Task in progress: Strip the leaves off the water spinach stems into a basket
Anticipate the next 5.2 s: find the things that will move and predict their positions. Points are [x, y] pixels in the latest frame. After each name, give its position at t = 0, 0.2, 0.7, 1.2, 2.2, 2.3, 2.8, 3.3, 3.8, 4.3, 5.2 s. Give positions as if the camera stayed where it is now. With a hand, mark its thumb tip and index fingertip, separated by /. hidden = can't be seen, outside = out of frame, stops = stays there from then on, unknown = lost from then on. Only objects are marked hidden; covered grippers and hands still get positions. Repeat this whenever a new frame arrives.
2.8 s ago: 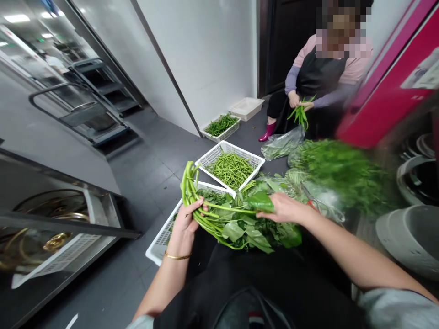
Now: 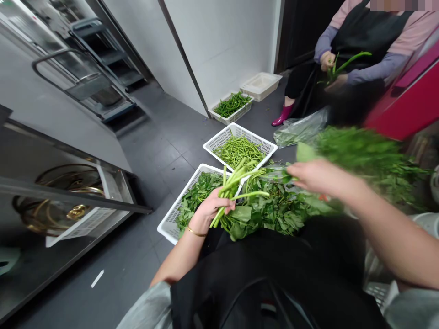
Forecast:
bunch of water spinach stems: [229, 190] [219, 187] [221, 196] [228, 196] [220, 194] [218, 192] [219, 193] [221, 194] [223, 197] [229, 193] [217, 196]
handful of water spinach leaves: [309, 166] [321, 208] [288, 233] [304, 213] [303, 237] [295, 216] [292, 212] [307, 198] [287, 219] [278, 217] [279, 225]
left hand: [234, 203]/[238, 193] [226, 191]/[227, 187] [220, 184]/[216, 186] [225, 185]/[222, 185] [217, 184]/[215, 186] [214, 183]/[213, 186] [218, 184]/[217, 188] [229, 187]/[225, 189] [232, 191]/[226, 193] [236, 190]/[228, 190] [213, 188]/[210, 187]
right hand: [291, 181]/[290, 182] [296, 187]/[295, 182] [260, 215]/[264, 214] [285, 183]/[282, 180] [272, 215]/[276, 219] [289, 197]/[289, 203] [259, 206]/[262, 207] [313, 177]/[311, 187] [288, 192]/[286, 200] [250, 224]/[255, 226] [255, 208]/[258, 209]

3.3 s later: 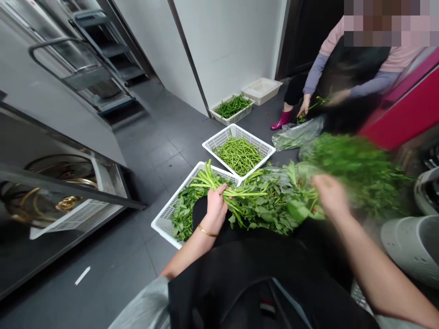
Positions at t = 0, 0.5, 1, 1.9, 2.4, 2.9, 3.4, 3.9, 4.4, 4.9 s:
bunch of water spinach stems: [221, 189] [222, 192] [228, 188] [217, 190] [220, 191] [209, 187] [206, 189] [197, 191] [217, 190] [223, 190]
handful of water spinach leaves: [303, 196] [284, 214] [275, 213] [276, 221] [268, 220] [277, 225] [293, 222] [274, 221] [291, 217] [302, 207]
left hand: [229, 182]/[224, 184] [231, 187]/[225, 189] [235, 186]/[228, 186] [213, 182]/[210, 181] [213, 181]/[209, 184] [204, 180]/[200, 183] [201, 184]/[199, 186] [193, 185]/[188, 190] [215, 193]/[214, 190] [230, 192]/[233, 191]
right hand: [309, 176]/[307, 186] [286, 188]/[283, 197] [248, 219]/[252, 221] [253, 204]/[256, 205] [278, 193]/[277, 202] [257, 208]/[258, 203] [296, 196]/[300, 202] [268, 207]/[262, 199] [267, 197]/[270, 199] [319, 181]/[315, 188]

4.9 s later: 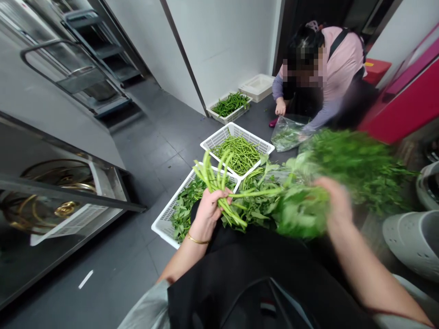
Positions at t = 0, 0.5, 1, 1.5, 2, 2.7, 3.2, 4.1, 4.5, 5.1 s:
bunch of water spinach stems: [221, 194] [221, 197] [215, 198] [220, 195] [168, 198] [146, 236] [143, 214] [236, 195] [230, 186] [229, 180]
handful of water spinach leaves: [302, 208] [281, 222] [298, 205] [270, 220] [288, 226] [181, 178] hidden hidden hidden hidden
left hand: [227, 196]/[231, 194] [230, 200]/[234, 200] [224, 197]/[226, 197] [232, 204]/[235, 202] [160, 189]/[160, 193] [141, 239]/[152, 239] [142, 206]/[148, 213] [230, 181]/[230, 181] [224, 176]/[220, 174] [235, 173]/[233, 173]
right hand: [318, 181]/[315, 188] [257, 205]/[260, 208] [302, 174]/[297, 185] [252, 208]/[255, 210] [282, 208]/[294, 208] [182, 156]/[185, 156] [206, 197]/[204, 193] [272, 203]/[268, 206] [268, 191]/[266, 192] [241, 189]/[240, 191]

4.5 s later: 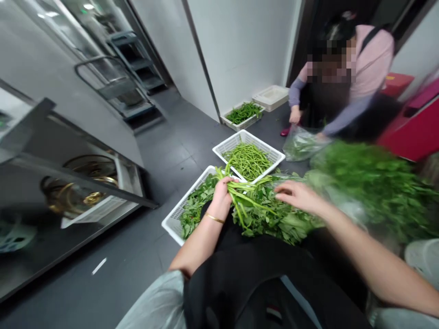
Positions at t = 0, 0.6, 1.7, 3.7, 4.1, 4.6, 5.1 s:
bunch of water spinach stems: [237, 189] [237, 183] [238, 185] [236, 171] [240, 176] [231, 179] [224, 178]
left hand: [232, 179]/[229, 177] [243, 177]/[240, 177] unknown
right hand: [274, 196]/[272, 198] [248, 193]/[247, 195] [247, 201]/[247, 195] [252, 196]/[252, 193] [256, 181]/[254, 186] [253, 181]/[244, 184] [278, 235]/[273, 238]

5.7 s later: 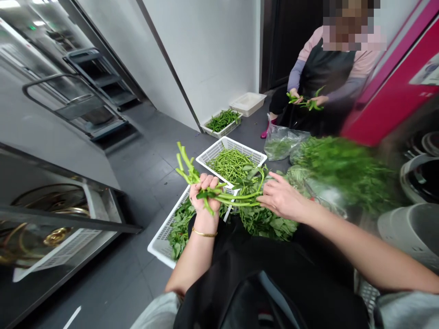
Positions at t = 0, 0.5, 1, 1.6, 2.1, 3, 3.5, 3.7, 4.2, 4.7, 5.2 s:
bunch of water spinach stems: [209, 191] [220, 190] [228, 190] [188, 194] [190, 203] [199, 204] [181, 207] [164, 206] [147, 214] [158, 210] [180, 210]
handful of water spinach leaves: hidden [296, 173] [266, 200] [313, 186] [283, 209] [266, 203] [309, 166] [343, 181] [286, 205] [295, 199] [270, 210]
left hand: [203, 180]/[200, 187] [214, 184]/[211, 186] unknown
right hand: [261, 202]/[259, 206] [277, 178]/[275, 181] [275, 173]/[272, 183] [280, 194]/[273, 193] [282, 183]/[279, 194] [243, 219]/[248, 216] [333, 160]/[331, 174] [335, 181]/[340, 185] [261, 211]/[254, 203] [310, 178]/[307, 188] [272, 185]/[271, 193]

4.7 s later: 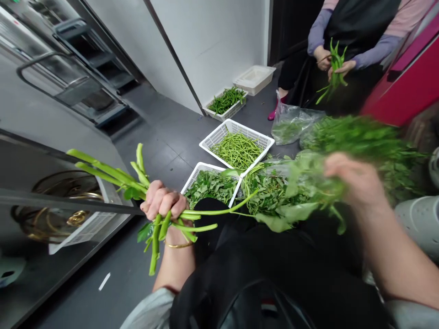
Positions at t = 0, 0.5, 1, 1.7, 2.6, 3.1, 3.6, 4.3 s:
bunch of water spinach stems: [158, 201] [181, 200] [176, 195] [134, 216] [216, 135] hidden hidden hidden
handful of water spinach leaves: [309, 190] [278, 201] [276, 190] [240, 160] hidden hidden hidden hidden
left hand: [147, 201]/[156, 203] [169, 195]/[171, 202] [172, 187]/[172, 195] [127, 219]/[134, 219] [220, 132]/[221, 132] [220, 147]/[219, 147] [250, 190]/[250, 191] [261, 199]/[258, 194]
right hand: [330, 167]/[324, 177] [282, 173]/[280, 183] [254, 204]/[254, 197] [247, 136]/[246, 140] [274, 201]/[272, 201] [275, 207]/[273, 208] [278, 221]/[271, 210] [251, 185]/[255, 188]

